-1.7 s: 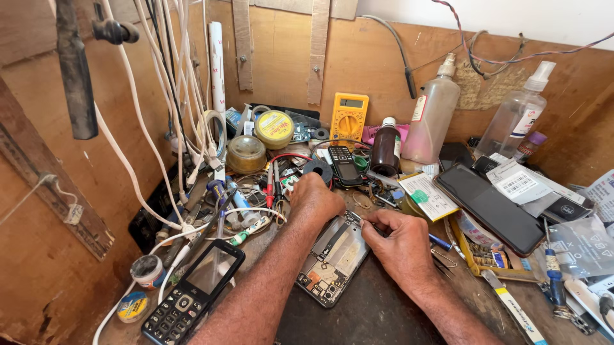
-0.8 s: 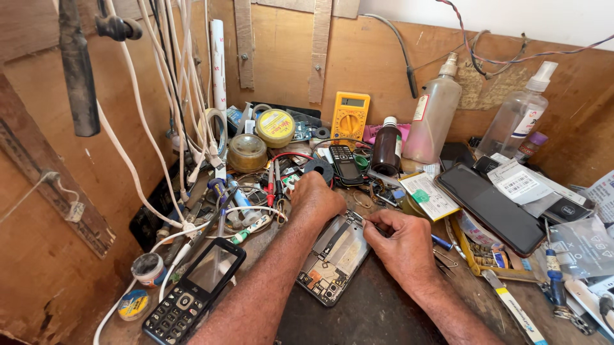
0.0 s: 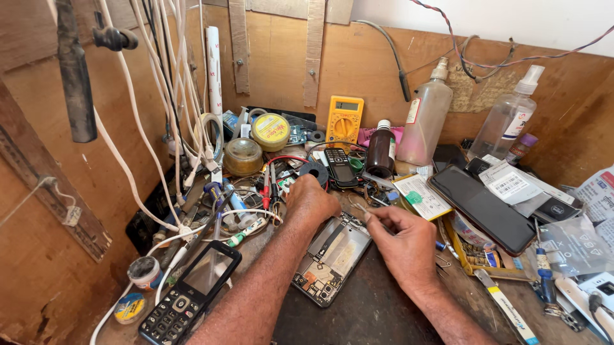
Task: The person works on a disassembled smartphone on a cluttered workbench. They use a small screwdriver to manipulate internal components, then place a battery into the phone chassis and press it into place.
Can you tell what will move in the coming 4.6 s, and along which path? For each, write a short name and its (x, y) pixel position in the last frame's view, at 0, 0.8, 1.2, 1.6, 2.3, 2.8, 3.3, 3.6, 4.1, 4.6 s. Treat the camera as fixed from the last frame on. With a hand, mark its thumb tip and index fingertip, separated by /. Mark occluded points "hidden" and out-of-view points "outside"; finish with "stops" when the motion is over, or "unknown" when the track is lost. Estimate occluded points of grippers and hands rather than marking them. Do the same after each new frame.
metal tweezers: (376, 220) (376, 219) (368, 219) (365, 219) (359, 225) stops
disassembled smartphone: (333, 260) (327, 258) (322, 257) stops
right hand: (369, 218)/(370, 212) (367, 217)/(370, 210) (362, 218)/(366, 212) (358, 219)/(363, 214) (352, 228)/(353, 221) stops

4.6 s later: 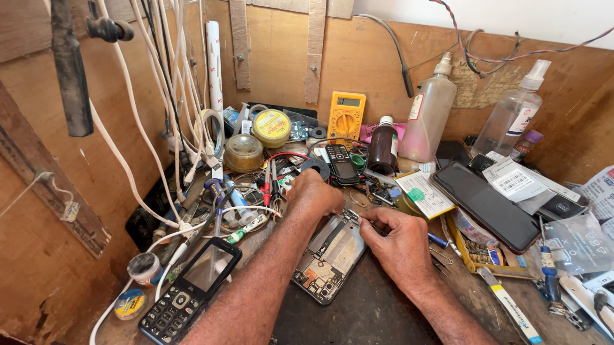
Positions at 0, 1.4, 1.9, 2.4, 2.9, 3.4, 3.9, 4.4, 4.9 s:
metal tweezers: (368, 222) (369, 223) (371, 217) (376, 216) (391, 216) (387, 221) hidden hidden hidden
disassembled smartphone: (330, 258) (329, 259) (328, 258) (329, 258) (334, 262) (334, 262) (325, 255) (321, 252) (318, 253)
left hand: (340, 211)/(320, 194) (339, 211)/(322, 199) (337, 210)/(321, 196) (337, 208)/(317, 192) (336, 199)/(320, 192) (305, 252)/(290, 227) (314, 288)/(298, 249) (299, 285)/(287, 241) (306, 300)/(292, 257)
right hand: (362, 224)/(363, 216) (362, 223)/(363, 214) (365, 218)/(366, 210) (370, 214)/(372, 208) (382, 212)/(387, 206) (385, 225)/(395, 218) (358, 221)/(362, 214) (356, 219)/(357, 211) (351, 222)/(353, 212)

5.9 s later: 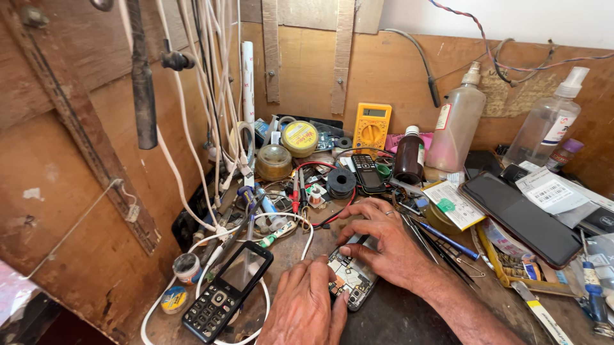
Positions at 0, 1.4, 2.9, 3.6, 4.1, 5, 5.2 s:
disassembled smartphone: (357, 265) (359, 267) (367, 271) (369, 268) (371, 269) (366, 256) (363, 253)
left hand: (343, 299)/(327, 261) (367, 318)/(326, 257) (373, 315)/(343, 260) (374, 316)/(339, 254) (372, 317)/(342, 254) (371, 297)/(340, 252) (372, 289)/(341, 252)
right hand: (342, 255)/(342, 242) (342, 247)/(349, 241) (364, 257)/(347, 250) (378, 259)/(359, 251) (383, 250)/(365, 237) (392, 222)/(390, 213) (388, 221)/(387, 213)

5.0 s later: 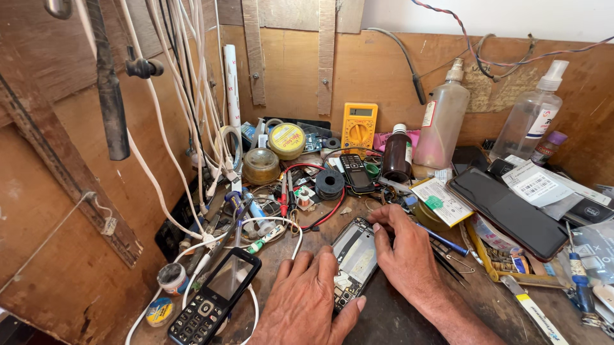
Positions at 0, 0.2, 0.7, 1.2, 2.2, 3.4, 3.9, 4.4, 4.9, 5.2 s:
disassembled smartphone: (352, 263) (350, 260) (349, 256) (348, 255) (348, 257) (349, 254) (353, 248) (345, 255) stops
left hand: (358, 305)/(326, 260) (358, 297)/(327, 260) (355, 278)/(334, 252) (356, 264)/(338, 240) (352, 255)/(336, 234) (343, 250)/(334, 230) (355, 252)/(338, 228) (354, 276)/(335, 222) stops
right hand: (377, 227)/(376, 219) (374, 226)/(373, 219) (370, 226)/(370, 218) (368, 223)/(368, 215) (366, 225)/(367, 216) (350, 211)/(360, 211) (349, 209)/(360, 208) (347, 216)/(357, 217) stops

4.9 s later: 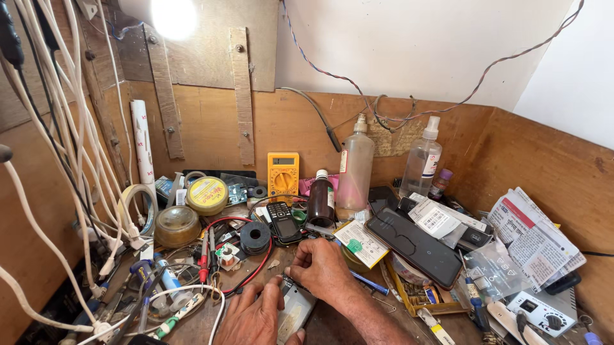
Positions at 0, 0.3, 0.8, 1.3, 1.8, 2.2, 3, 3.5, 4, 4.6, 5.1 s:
right hand: (288, 272)/(299, 271) (289, 273)/(300, 272) (290, 267)/(301, 267) (290, 271)/(301, 270) (297, 271)/(302, 267) (438, 260)/(434, 237) (489, 287)/(468, 270) (474, 275)/(461, 250) (452, 276)/(443, 251) (466, 257)/(471, 234) (340, 286)/(333, 266)

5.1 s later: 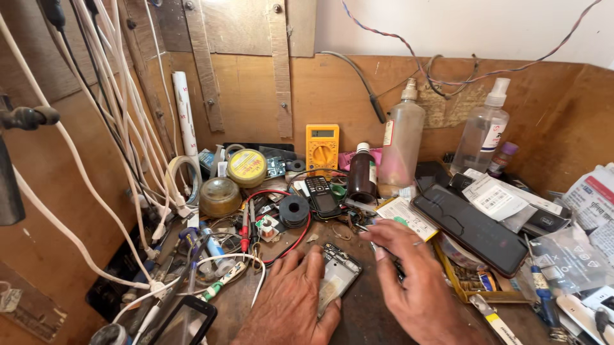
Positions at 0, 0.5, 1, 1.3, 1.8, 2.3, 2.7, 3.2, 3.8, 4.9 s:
disassembled smartphone: (331, 282) (330, 281) (332, 283) (327, 287) (313, 295) (310, 296) (309, 293) (312, 286) stops
left hand: (335, 307)/(314, 251) (332, 305)/(313, 251) (338, 312)/(312, 251) (337, 324)/(306, 253) (303, 326)/(273, 262) (306, 343)/(278, 270) (304, 340)/(280, 273) (312, 321)/(289, 259) (301, 331)/(283, 272) (319, 311)/(298, 253)
right hand: (381, 254)/(373, 231) (389, 258)/(385, 237) (393, 259)/(393, 241) (388, 260)/(389, 245) (378, 270)/(378, 253) (343, 307)/(346, 279) (341, 304)/(342, 277) stops

